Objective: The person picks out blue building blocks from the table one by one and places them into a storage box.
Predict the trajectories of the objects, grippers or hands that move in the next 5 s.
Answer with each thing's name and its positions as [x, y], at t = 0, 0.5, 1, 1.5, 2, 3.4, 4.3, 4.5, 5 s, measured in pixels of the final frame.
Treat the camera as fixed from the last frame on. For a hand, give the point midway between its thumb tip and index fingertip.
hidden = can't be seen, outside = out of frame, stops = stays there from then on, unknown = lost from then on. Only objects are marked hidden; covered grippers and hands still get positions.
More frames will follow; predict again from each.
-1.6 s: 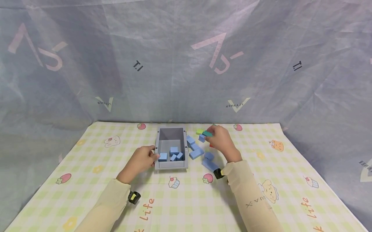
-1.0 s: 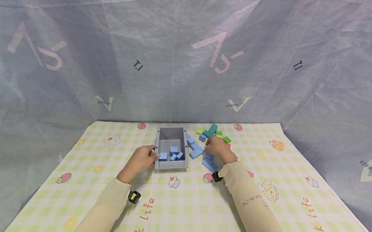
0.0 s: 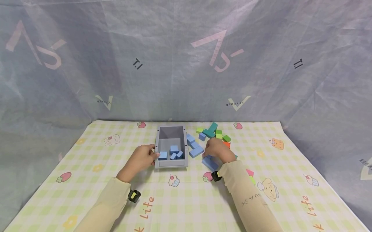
small blue block: [209, 156] [209, 156] [213, 150] [211, 131] [190, 131] [179, 149] stops
right hand: [205, 154] [205, 155] [211, 147] [209, 129] [190, 131] [176, 146] [177, 143] [183, 138] [197, 130]

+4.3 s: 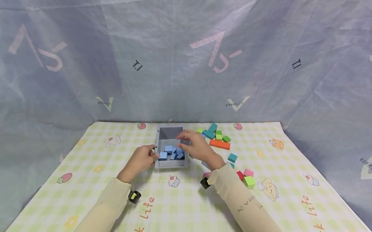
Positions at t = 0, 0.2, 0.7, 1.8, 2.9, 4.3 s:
medium blue rectangular block: [196, 152] [196, 152] [196, 152] [195, 152] [195, 152] [196, 133]
right hand: [177, 143] [182, 138] [197, 130] [195, 152] [194, 154] [194, 132]

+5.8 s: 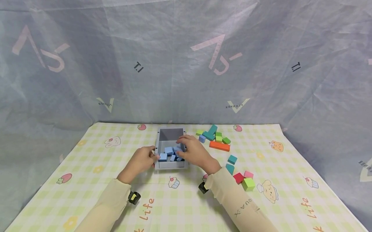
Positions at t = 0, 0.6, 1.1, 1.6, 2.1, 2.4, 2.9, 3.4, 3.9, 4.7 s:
long blue block: [209, 166] [209, 166] [209, 166] [209, 166] [209, 166] [209, 166] [211, 166] [211, 166] [207, 163] [202, 146]
right hand: [176, 148] [177, 148] [184, 141] [196, 144] [202, 154] [204, 159] [204, 163] [204, 164] [200, 161] [200, 142]

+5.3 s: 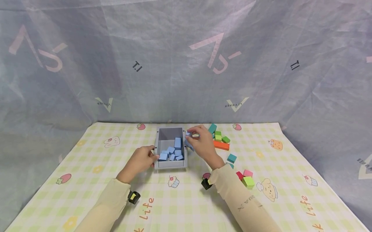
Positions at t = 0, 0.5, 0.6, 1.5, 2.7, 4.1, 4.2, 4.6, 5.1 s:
long blue block: [189, 138] [182, 139] [181, 140] [170, 149] stops
right hand: [187, 135] [179, 138] [177, 139] [171, 149] [187, 135] [196, 145] [195, 147] stops

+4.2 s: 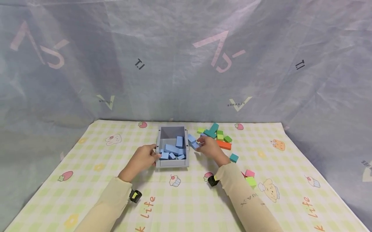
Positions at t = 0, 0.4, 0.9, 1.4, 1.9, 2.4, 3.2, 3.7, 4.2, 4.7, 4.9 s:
flat blue block: [195, 146] [195, 145] [195, 145] [198, 142] [201, 136] [200, 132] [182, 141] [179, 144] [181, 154] stops
right hand: [197, 146] [195, 147] [196, 147] [199, 143] [201, 136] [201, 131] [182, 143] [179, 144] stops

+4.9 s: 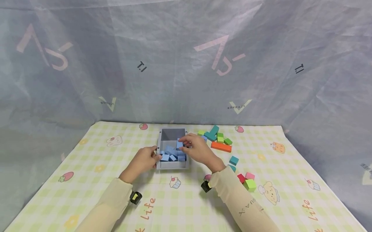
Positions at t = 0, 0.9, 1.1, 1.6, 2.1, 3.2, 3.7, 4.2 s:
blue cube: [205, 138] [205, 138] [205, 138] [203, 140] [203, 142] [204, 131] [187, 136] [180, 141]
right hand: [178, 146] [200, 134] [202, 138] [202, 140] [203, 144] [205, 130] [189, 135] [181, 144]

